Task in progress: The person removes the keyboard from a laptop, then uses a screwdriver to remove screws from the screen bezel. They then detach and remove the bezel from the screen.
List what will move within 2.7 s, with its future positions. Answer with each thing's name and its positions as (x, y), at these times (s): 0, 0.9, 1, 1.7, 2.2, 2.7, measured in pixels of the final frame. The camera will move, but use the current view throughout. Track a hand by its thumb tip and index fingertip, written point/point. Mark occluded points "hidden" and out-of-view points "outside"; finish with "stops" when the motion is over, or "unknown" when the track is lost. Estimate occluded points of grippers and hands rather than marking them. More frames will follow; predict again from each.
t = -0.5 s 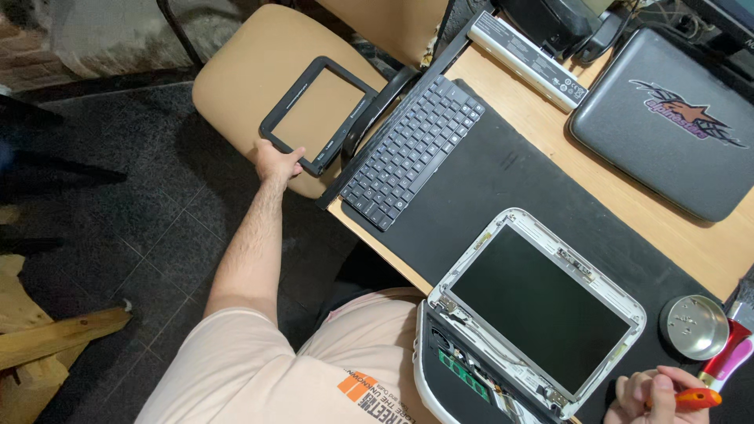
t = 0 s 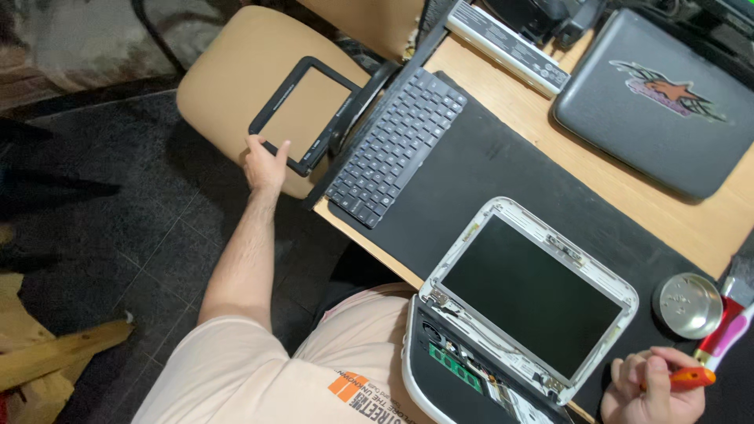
orange-handled screwdriver: (681, 379) (677, 379) (679, 376) (526, 190) (516, 199) (513, 204)
left hand: (287, 141)/(264, 141) (480, 238)/(483, 233) (477, 236)/(484, 230) (480, 239)/(479, 233) stops
right hand: (655, 353)/(659, 354) (685, 365)/(651, 356) (690, 365)/(656, 353) (503, 205)/(563, 151) (498, 207)/(532, 180) (498, 210)/(528, 185)

